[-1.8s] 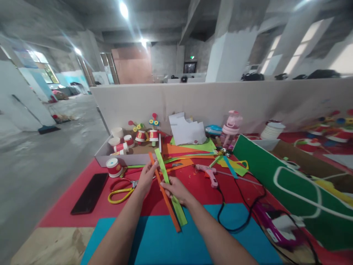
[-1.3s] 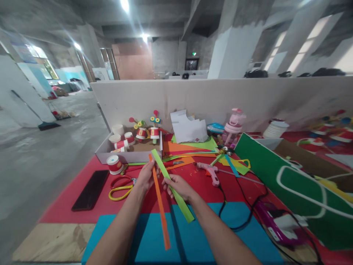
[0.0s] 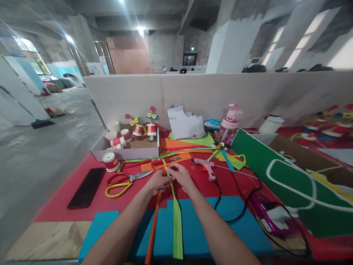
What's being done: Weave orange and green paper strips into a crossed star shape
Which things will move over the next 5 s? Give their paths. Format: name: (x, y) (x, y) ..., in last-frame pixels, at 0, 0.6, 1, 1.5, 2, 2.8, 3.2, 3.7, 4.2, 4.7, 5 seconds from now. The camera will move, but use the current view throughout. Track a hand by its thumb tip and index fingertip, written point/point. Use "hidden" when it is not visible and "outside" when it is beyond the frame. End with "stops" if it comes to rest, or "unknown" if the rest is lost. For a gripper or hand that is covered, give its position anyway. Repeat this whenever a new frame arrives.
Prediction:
green paper strip: (175, 200) (177, 201) (178, 200) (181, 197) (182, 200) (165, 178) (162, 170) (144, 161) (167, 179) (182, 156) (185, 157)
orange paper strip: (156, 213) (154, 216) (155, 216) (156, 201) (160, 196) (151, 184) (153, 189) (143, 177) (152, 190) stops
left hand: (177, 176)/(172, 176) (178, 180)/(173, 180) (177, 183)/(174, 181) (168, 166)/(167, 168) (164, 163)/(162, 166) (151, 155)/(148, 159) (158, 159)/(153, 164) (140, 152)/(139, 154) (164, 163)/(158, 168) (165, 164)/(166, 167) (166, 166)/(165, 164)
right hand: (167, 168)/(168, 169) (165, 171)/(168, 171) (167, 172)/(166, 171) (170, 165)/(171, 167) (164, 170)/(163, 172) (161, 176)/(161, 180) (162, 174)/(162, 177) (165, 180)/(166, 185) (162, 174)/(164, 177) (183, 157)/(186, 158) (183, 158)/(186, 159)

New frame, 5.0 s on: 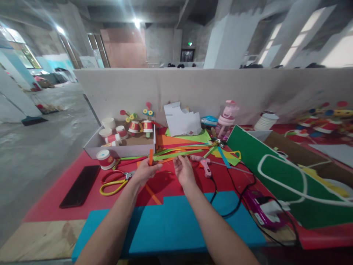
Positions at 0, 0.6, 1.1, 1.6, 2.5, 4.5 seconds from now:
green paper strip: (181, 154) (162, 157) (160, 150) (176, 178) (163, 177) (167, 179)
orange paper strip: (148, 188) (148, 184) (148, 180) (154, 184) (165, 179) (165, 179)
left hand: (162, 163)/(161, 161) (156, 157)/(152, 161) (151, 154)/(151, 159) (162, 166)/(162, 168) (171, 171)/(165, 178) unknown
right hand: (179, 155)/(182, 156) (175, 154)/(174, 159) (184, 153)/(180, 153) (164, 166)/(162, 177) (166, 161)/(166, 165) (172, 159)/(174, 160)

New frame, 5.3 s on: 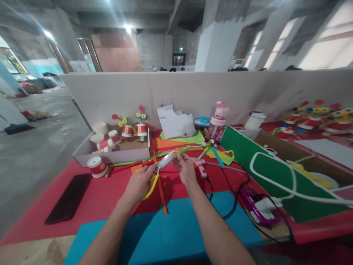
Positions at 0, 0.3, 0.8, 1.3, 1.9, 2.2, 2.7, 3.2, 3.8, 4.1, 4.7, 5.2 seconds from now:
green paper strip: (164, 158) (161, 161) (160, 161) (160, 161) (160, 161) (160, 162) (159, 161) (159, 161) (158, 164) stops

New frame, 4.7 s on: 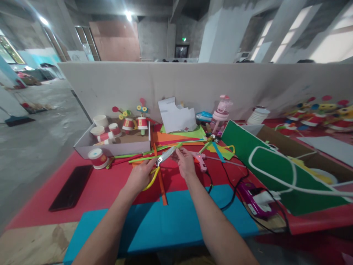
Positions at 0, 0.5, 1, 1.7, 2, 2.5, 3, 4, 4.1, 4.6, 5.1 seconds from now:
yellow-handled scissors: (158, 163) (158, 164) (158, 164) (158, 164) (158, 164) (158, 163) (158, 164) (158, 164) (158, 164) (158, 164) (153, 158)
left hand: (154, 169)/(158, 159) (154, 169)/(158, 158) (154, 169)/(158, 159) (154, 170)/(159, 160) (155, 169)/(159, 161) (154, 169)/(159, 159) (153, 170)/(159, 159) (153, 170)/(159, 159) (153, 170)/(159, 159) (153, 170)/(159, 159) (147, 165)/(151, 153)

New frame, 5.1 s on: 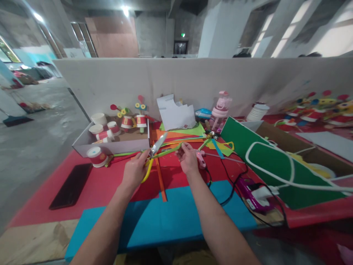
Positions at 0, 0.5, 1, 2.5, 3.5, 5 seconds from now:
green paper strip: (157, 155) (157, 177) (157, 176) (170, 147) stops
yellow-handled scissors: (152, 155) (152, 158) (152, 159) (158, 162) stops
left hand: (146, 162)/(150, 151) (160, 165)/(158, 154) (162, 166)/(160, 157) (153, 170)/(158, 156) stops

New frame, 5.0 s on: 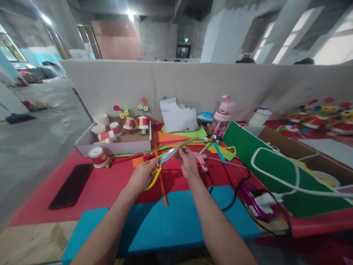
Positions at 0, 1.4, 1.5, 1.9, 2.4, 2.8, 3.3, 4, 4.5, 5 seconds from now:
green paper strip: (174, 149) (173, 159) (171, 163) (167, 165) (168, 159) (177, 153) (180, 148) (180, 149) (178, 153) (175, 153)
yellow-handled scissors: (159, 165) (146, 156) (144, 153) (155, 161) (153, 160) (152, 159) (150, 158) (149, 158) (147, 159) (140, 157)
left hand: (154, 171)/(159, 159) (146, 162)/(147, 151) (149, 161)/(147, 151) (165, 171)/(162, 161) (163, 170)/(159, 159) (161, 170)/(159, 159) (158, 167)/(155, 156) (156, 168)/(154, 156) (152, 169)/(151, 157) (143, 167)/(145, 155)
right hand: (179, 149)/(180, 149) (185, 146)/(186, 148) (182, 147)/(183, 149) (177, 149)/(177, 153) (169, 153)/(170, 156) (181, 147)/(181, 151) (164, 158)/(164, 162) (184, 146)/(183, 149) (195, 143)/(193, 146) (195, 143)/(192, 144)

